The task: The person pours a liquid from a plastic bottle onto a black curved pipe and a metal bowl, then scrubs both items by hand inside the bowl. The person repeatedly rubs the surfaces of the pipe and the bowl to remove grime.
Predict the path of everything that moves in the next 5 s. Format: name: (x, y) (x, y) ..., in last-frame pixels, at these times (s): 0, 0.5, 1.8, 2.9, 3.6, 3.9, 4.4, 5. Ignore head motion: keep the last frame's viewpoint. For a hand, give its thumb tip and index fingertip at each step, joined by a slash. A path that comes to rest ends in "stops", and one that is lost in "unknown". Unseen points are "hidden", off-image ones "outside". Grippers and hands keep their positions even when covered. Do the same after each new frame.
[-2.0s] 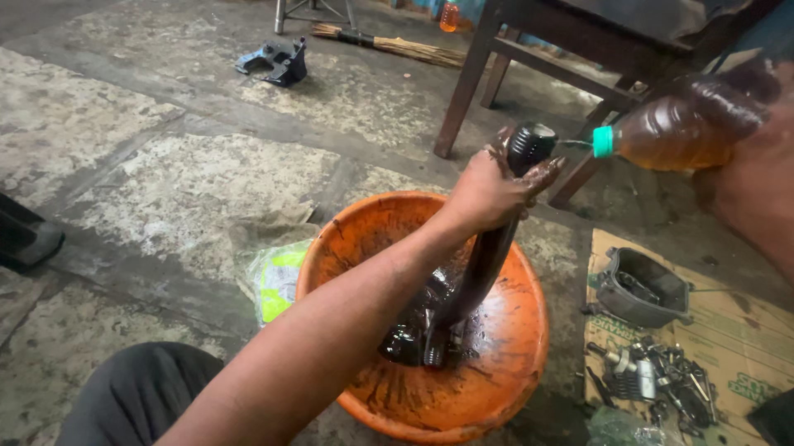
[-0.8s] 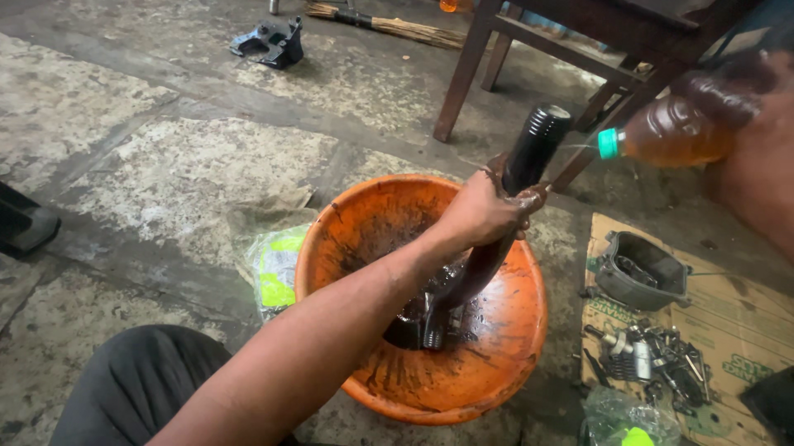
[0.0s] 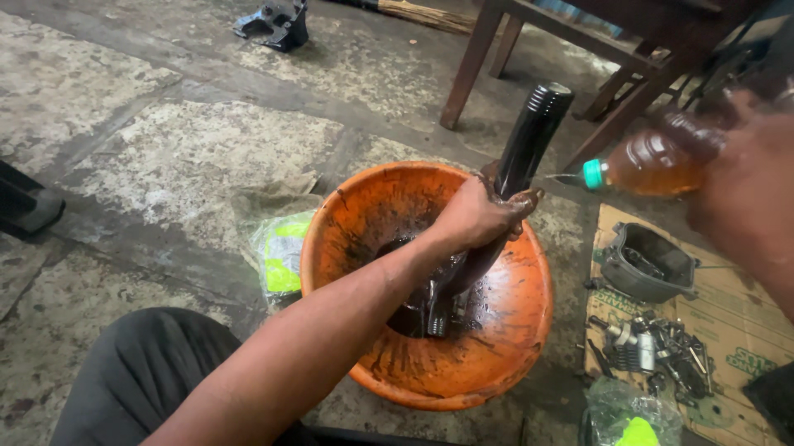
black curved pipe: (496, 225) (493, 222) (478, 206) (500, 214) (494, 226) (485, 228) (486, 227) (523, 210)
plastic bottle with green cap: (690, 151) (669, 179) (665, 188) (750, 60) (757, 71) (749, 71) (738, 72) (756, 65)
left hand: (540, 199)/(524, 184) (524, 220)/(512, 202) (512, 234)/(481, 189) (574, 123)/(565, 78) (609, 133)/(586, 94) (609, 138)/(587, 93) (623, 144)/(622, 102) (617, 139)/(625, 96)
right hand: (722, 205)/(705, 176) (670, 243)/(684, 230) (671, 234)/(673, 212) (765, 97)/(741, 48) (774, 111)/(753, 56) (767, 113)/(746, 56) (760, 114)/(739, 53) (779, 118)/(761, 73)

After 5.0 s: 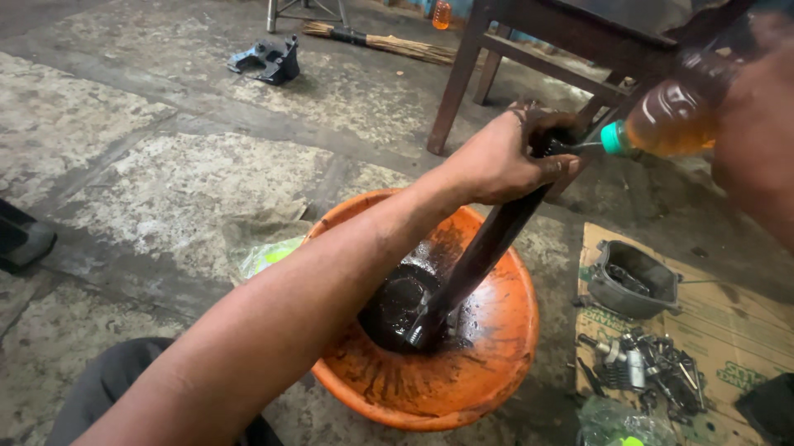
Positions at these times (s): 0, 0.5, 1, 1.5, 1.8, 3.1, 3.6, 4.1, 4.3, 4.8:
black curved pipe: (499, 233) (507, 247) (515, 249) (491, 240) (472, 241) (467, 234) stops
plastic bottle with green cap: (701, 97) (702, 110) (699, 102) (692, 99) (680, 99) (643, 131) (634, 163) (623, 188) (624, 196) (629, 207)
left hand: (579, 165)/(584, 126) (594, 194)/(577, 150) (598, 166)/(577, 150) (553, 142)/(542, 133) (517, 177)/(507, 183) (500, 227)/(491, 209) (490, 249)/(480, 236) (485, 259)/(477, 247) (482, 263)/(474, 252) (473, 284)/(461, 272)
right hand: (726, 143)/(706, 103) (734, 153)/(728, 116) (735, 153)/(732, 110) (729, 147)/(726, 110) (722, 148)/(716, 115) (676, 143)/(678, 123) (646, 179)/(671, 170) (636, 243)/(639, 222) (627, 232)/(625, 214) (614, 245)/(619, 241)

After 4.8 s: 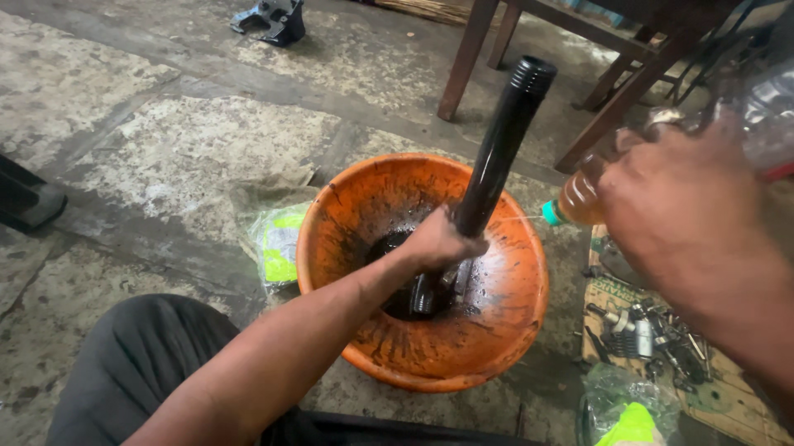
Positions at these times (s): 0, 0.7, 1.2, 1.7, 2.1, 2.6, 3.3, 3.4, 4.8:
black curved pipe: (481, 195) (469, 165) (472, 156) (479, 147) (473, 143) (462, 146) (463, 154) stops
plastic bottle with green cap: (658, 161) (641, 135) (636, 130) (633, 132) (621, 134) (606, 142) (593, 143) (596, 142) (616, 106)
left hand: (484, 247)/(472, 236) (465, 209)/(463, 187) (464, 203)/(463, 167) (455, 186)/(460, 164) (443, 190)/(460, 160) (444, 175)/(447, 143) (461, 209)/(456, 166) (464, 209)/(458, 175) (439, 174)/(452, 199)
right hand: (638, 202)/(644, 198) (658, 194)/(665, 171) (638, 168)/(647, 163) (646, 159)/(647, 136) (636, 187)/(631, 159) (608, 189)/(601, 155) (616, 178)/(598, 153) (622, 182)/(612, 158) (628, 135)/(626, 115)

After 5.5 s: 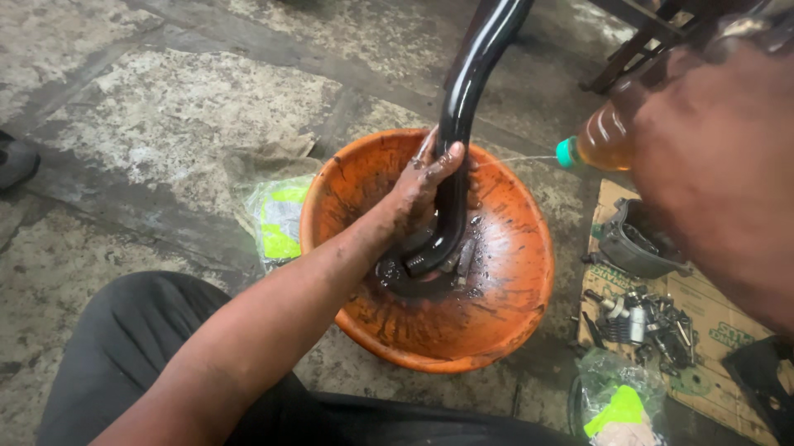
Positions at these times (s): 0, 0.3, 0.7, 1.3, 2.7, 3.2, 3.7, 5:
black curved pipe: (455, 121) (440, 102) (427, 95) (421, 96) (474, 171) (504, 169) (522, 167) (524, 177)
plastic bottle with green cap: (653, 114) (649, 127) (643, 140) (649, 152) (683, 77) outside outside outside
left hand: (463, 150)/(462, 133) (452, 132)/(450, 108) (439, 116)/(437, 90) (431, 112)/(431, 93) (490, 190)/(483, 172) (558, 80)/outside (629, 46)/(623, 46) (680, 49)/(652, 58)
right hand: (671, 173)/(673, 134) (657, 176)/(660, 142) (649, 203)/(657, 197) (628, 185)/(653, 185) (697, 121)/(691, 84) (757, 79)/(770, 58) (776, 44)/(786, 21) (777, 58)/(788, 34)

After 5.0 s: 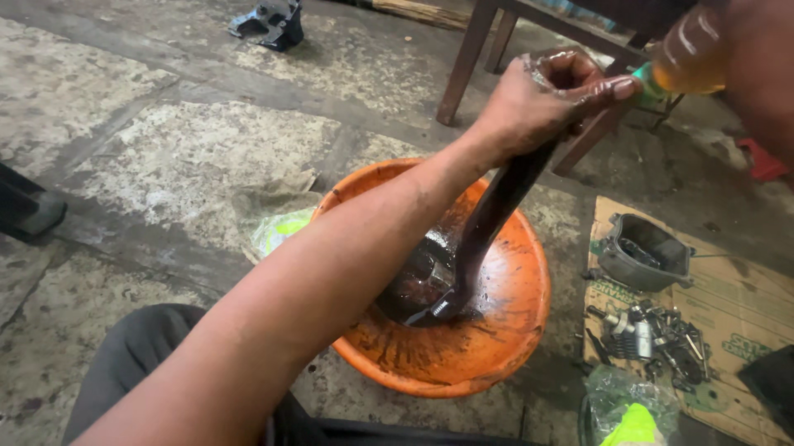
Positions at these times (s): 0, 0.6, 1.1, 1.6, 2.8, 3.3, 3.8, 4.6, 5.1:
black curved pipe: (499, 202) (499, 214) (497, 207) (506, 204) (490, 203) (488, 200) (492, 175) (511, 152) (480, 139)
plastic bottle with green cap: (720, 35) (715, 54) (697, 75) (670, 133) (653, 166) (651, 179) (681, 176) (697, 189) (620, 269)
left hand: (617, 85)/(599, 92) (592, 144)/(573, 140) (581, 131)/(574, 85) (527, 226)/(514, 192) (501, 239)/(494, 224) (505, 220)/(495, 201) (493, 258)/(487, 238) (524, 207)/(519, 182) (492, 197)/(488, 152)
right hand: (710, 86)/(717, 65) (707, 104)/(711, 81) (699, 119)/(701, 96) (689, 166)/(695, 150) (635, 211)/(638, 192) (613, 212)/(628, 215) (604, 228)/(614, 230) (628, 232)/(648, 249) (609, 272)/(626, 250)

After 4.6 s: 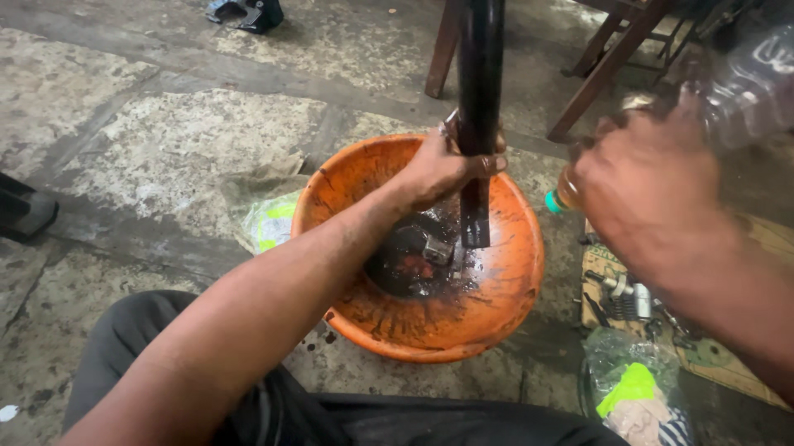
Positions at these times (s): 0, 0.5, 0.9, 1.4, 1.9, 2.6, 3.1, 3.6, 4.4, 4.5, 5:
black curved pipe: (479, 105) (447, 95) (417, 95) (353, 78) (268, 158) (279, 175) stops
plastic bottle with green cap: (676, 130) (610, 226) (572, 279) (558, 249) (578, 266) (399, 181) (390, 159) (409, 157) stops
left hand: (502, 167)/(497, 141) (469, 159)/(464, 113) (434, 167)/(429, 138) (356, 117)/(339, 56) (276, 168)/(256, 133) (396, 205)/(432, 168) (388, 182)/(434, 180) (404, 184)/(439, 189) (410, 182)/(444, 179) (412, 180)/(444, 178) (411, 175)/(447, 182)
right hand: (607, 182)/(629, 198) (599, 230)/(615, 206) (560, 286)/(570, 275) (543, 243)/(571, 222) (584, 271)/(616, 245) (476, 205)/(467, 204) (438, 241)/(430, 235) (430, 260)/(427, 254) (439, 237)/(435, 235) (430, 241)/(425, 239) (423, 247)/(423, 249)

